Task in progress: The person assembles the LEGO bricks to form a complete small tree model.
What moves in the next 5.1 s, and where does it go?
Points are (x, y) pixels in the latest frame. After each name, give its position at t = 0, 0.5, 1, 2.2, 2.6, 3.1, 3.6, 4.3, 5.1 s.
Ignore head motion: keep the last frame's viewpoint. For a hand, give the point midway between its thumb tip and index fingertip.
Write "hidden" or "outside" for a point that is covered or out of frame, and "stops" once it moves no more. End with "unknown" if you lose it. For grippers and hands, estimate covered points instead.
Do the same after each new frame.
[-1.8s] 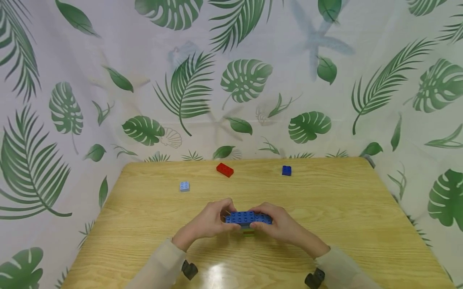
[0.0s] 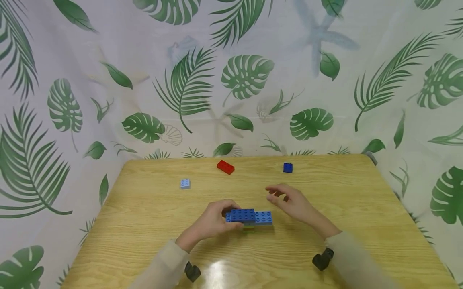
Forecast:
small dark blue square brick: (288, 168) (288, 168) (288, 167) (281, 170) (278, 178) (272, 196) (265, 210) (262, 213) (261, 214)
right hand: (271, 189) (287, 168) (291, 165) (284, 168) (279, 176) (274, 193) (268, 205) (265, 209) (264, 211)

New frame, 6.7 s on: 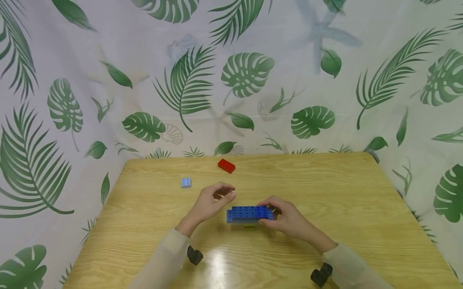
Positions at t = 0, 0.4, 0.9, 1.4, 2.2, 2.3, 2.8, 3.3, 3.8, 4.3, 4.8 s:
red rectangular brick: (226, 166) (226, 166) (226, 166) (226, 166) (230, 167) (230, 167) (231, 167) (233, 171) (236, 179) (240, 191) (246, 205)
left hand: (242, 188) (232, 171) (230, 163) (232, 163) (234, 167) (234, 168) (235, 168) (236, 172) (238, 179) (242, 190) (246, 202)

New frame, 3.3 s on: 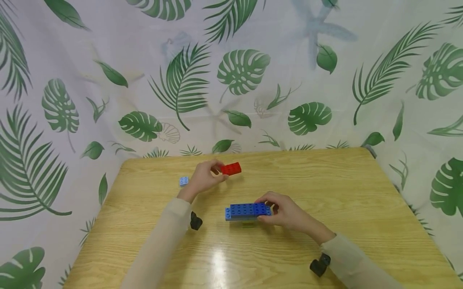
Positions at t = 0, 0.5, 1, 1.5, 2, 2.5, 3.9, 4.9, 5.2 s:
red rectangular brick: (231, 169) (233, 177) (238, 189) (244, 202) (247, 206) stops
left hand: (234, 169) (236, 177) (240, 188) (245, 199) (248, 203) (248, 203) (248, 204) (247, 199) (223, 176)

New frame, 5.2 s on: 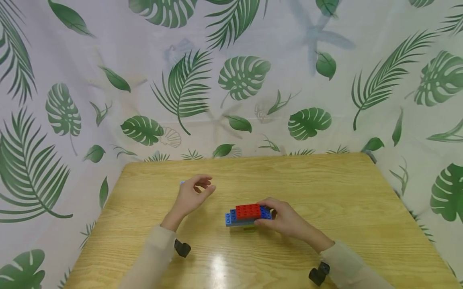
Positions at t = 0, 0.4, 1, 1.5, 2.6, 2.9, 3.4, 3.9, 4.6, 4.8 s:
small pale blue square brick: (183, 184) (183, 184) (183, 187) (183, 189) (211, 178) (223, 183) (237, 194) (245, 203) (249, 207) (248, 207)
left hand: (223, 180) (203, 175) (198, 178) (198, 182) (224, 175) (235, 180) (249, 191) (256, 199) (259, 204) (258, 204)

